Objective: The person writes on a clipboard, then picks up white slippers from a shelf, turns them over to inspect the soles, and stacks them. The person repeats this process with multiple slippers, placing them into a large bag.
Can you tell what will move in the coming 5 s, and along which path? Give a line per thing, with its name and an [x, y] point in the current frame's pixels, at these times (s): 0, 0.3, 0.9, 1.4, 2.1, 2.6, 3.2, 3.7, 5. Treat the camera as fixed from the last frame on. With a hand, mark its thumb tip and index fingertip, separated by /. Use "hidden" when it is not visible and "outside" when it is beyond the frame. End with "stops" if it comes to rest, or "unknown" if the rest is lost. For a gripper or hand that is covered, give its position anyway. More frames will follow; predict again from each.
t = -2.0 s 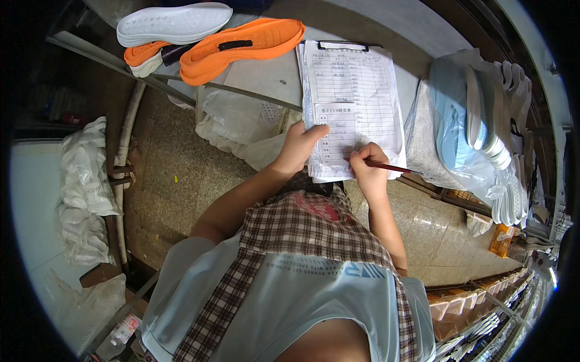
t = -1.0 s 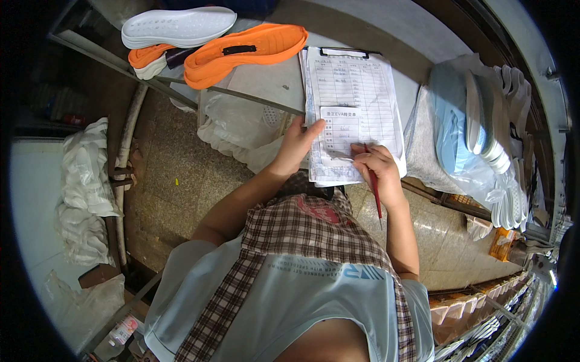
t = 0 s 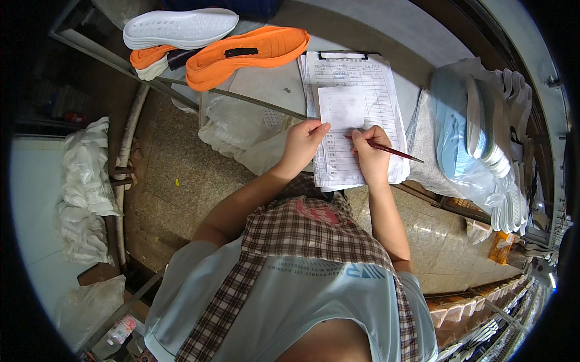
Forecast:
right hand: [353, 132]/[360, 141] [352, 133]/[359, 142] [358, 132]/[365, 141] [360, 133]/[366, 142] [355, 139]/[361, 149] [352, 140]/[361, 149] [356, 140]/[364, 149] [362, 138]/[368, 148] [360, 144]/[365, 152]

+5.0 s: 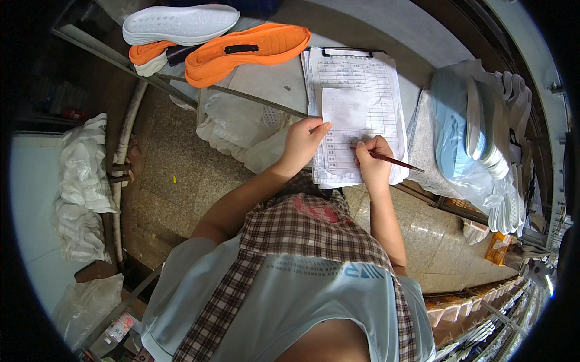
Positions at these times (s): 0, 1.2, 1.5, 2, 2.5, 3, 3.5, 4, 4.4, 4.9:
red pen: [388, 159] [387, 171] [389, 176] [389, 179] [391, 180] [396, 156] [372, 199] [354, 225] hidden hidden
small printed paper slip: [343, 129] [343, 129] [342, 129] [342, 129] [342, 129] [350, 147] [337, 183] [309, 212] [304, 223] [329, 249]
left hand: [329, 127]/[325, 129] [329, 125]/[324, 127] [329, 125]/[324, 127] [329, 125]/[323, 129] [329, 126]/[323, 128] [323, 133]/[330, 133] [311, 171]/[313, 151] [299, 206]/[305, 196] [291, 220]/[298, 206] [321, 244]/[335, 228]
right hand: [359, 143]/[365, 151] [359, 154]/[364, 163] [360, 160]/[367, 169] [357, 160]/[365, 169] [359, 161]/[367, 170] [378, 128]/[374, 136] [349, 180]/[365, 173] [358, 241]/[376, 216] [316, 279]/[318, 277] [284, 270]/[278, 264]

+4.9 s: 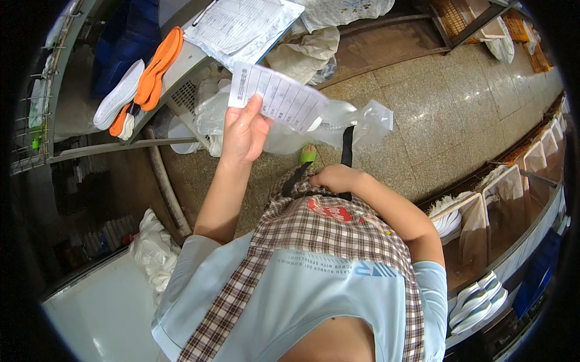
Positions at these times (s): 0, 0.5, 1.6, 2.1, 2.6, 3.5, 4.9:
small printed paper slip: [277, 98] [279, 85] [191, 99] [185, 102] [303, 129] hidden hidden
clear plastic bag of soles: [331, 127] [331, 127] [273, 115] [235, 109] [315, 103] [402, 172] [542, 103]
left hand: [256, 96]/[260, 79] [250, 81]/[262, 64] [170, 106]/[174, 89] [164, 112]/[162, 102] [283, 137]/[284, 136] [418, 208]/[412, 204] [536, 97]/[534, 103]
right hand: [328, 186]/[318, 184] [328, 183]/[320, 179] [349, 137]/[370, 128] [352, 108]/[350, 114] [423, 107]/[399, 95] [394, 209]/[438, 160] [527, 106]/[524, 101]

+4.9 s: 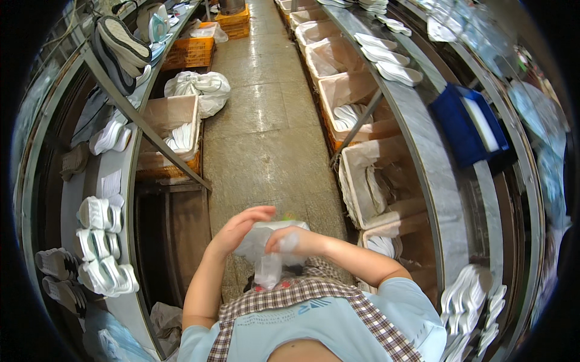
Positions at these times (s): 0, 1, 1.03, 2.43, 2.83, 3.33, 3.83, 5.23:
clear plastic bag of soles: [270, 244] [247, 99] [245, 99] outside hidden hidden hidden hidden
left hand: [261, 232]/[270, 230] [280, 96]/[281, 90] [279, 93]/[279, 88] outside outside outside [249, 304]/[232, 295] [282, 67]/[286, 64]
right hand: [275, 246]/[267, 247] [276, 85]/[272, 79] [276, 81]/[272, 74] outside unknown

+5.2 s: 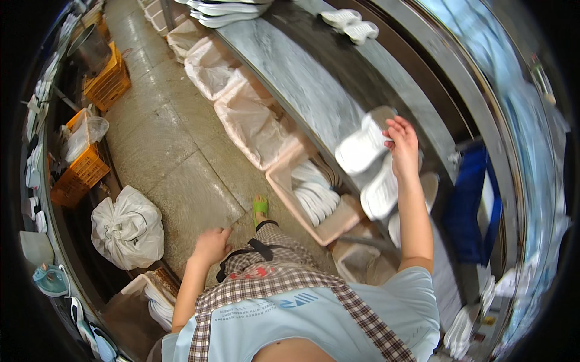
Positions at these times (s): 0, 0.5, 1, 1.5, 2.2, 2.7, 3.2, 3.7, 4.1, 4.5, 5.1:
white sole with black tread: [360, 32] [363, 35] [355, 17] [333, 15] [139, 72] [139, 68] [125, 53] [122, 54] [138, 70] [142, 72] [124, 76]
white sole with black tread: [340, 18] [340, 18] [334, 22] [315, 20] [140, 63] [133, 57] [127, 37] [130, 36] [150, 41] [154, 42] [128, 54]
left hand: [231, 248]/[228, 232] [234, 217]/[228, 208] [230, 210]/[223, 204] [205, 188]/[201, 177] [152, 78]/[163, 75] [153, 73]/[160, 68] [129, 57]/[140, 48] [132, 60]/[142, 51] [143, 65]/[149, 51] [140, 60]/[150, 53] [145, 66]/[157, 60]
right hand: [395, 127]/[392, 122] [360, 54]/[364, 44] [347, 22]/[346, 24] [341, 29]/[340, 32] [154, 61]/[159, 54] [143, 40]/[146, 39] [133, 62]/[143, 49] [132, 73]/[142, 50] [150, 79]/[156, 54] [153, 71]/[156, 49] [143, 58]/[126, 62]

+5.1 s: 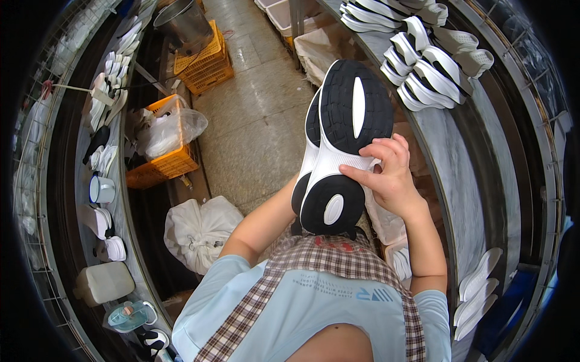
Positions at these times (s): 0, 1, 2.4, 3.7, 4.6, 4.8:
white sole with black tread: [309, 154] [417, 161] [463, 187] hidden [411, 93] [411, 93]
white sole with black tread: [344, 149] [463, 186] [478, 206] stops
stack of white soles: [473, 62] [473, 62] [473, 62] [484, 85] [294, 42] [262, 29]
left hand: [342, 150]/[362, 152] [410, 157]/[427, 156] [360, 221]/[375, 210] [316, 154]/[317, 147] [293, 73]/[311, 73] [280, 46]/[288, 52]
right hand: [370, 172]/[346, 169] [465, 203]/[466, 192] [471, 199]/[472, 194] [499, 117]/[494, 116] [320, 137]/[340, 136] [284, 87]/[309, 67]

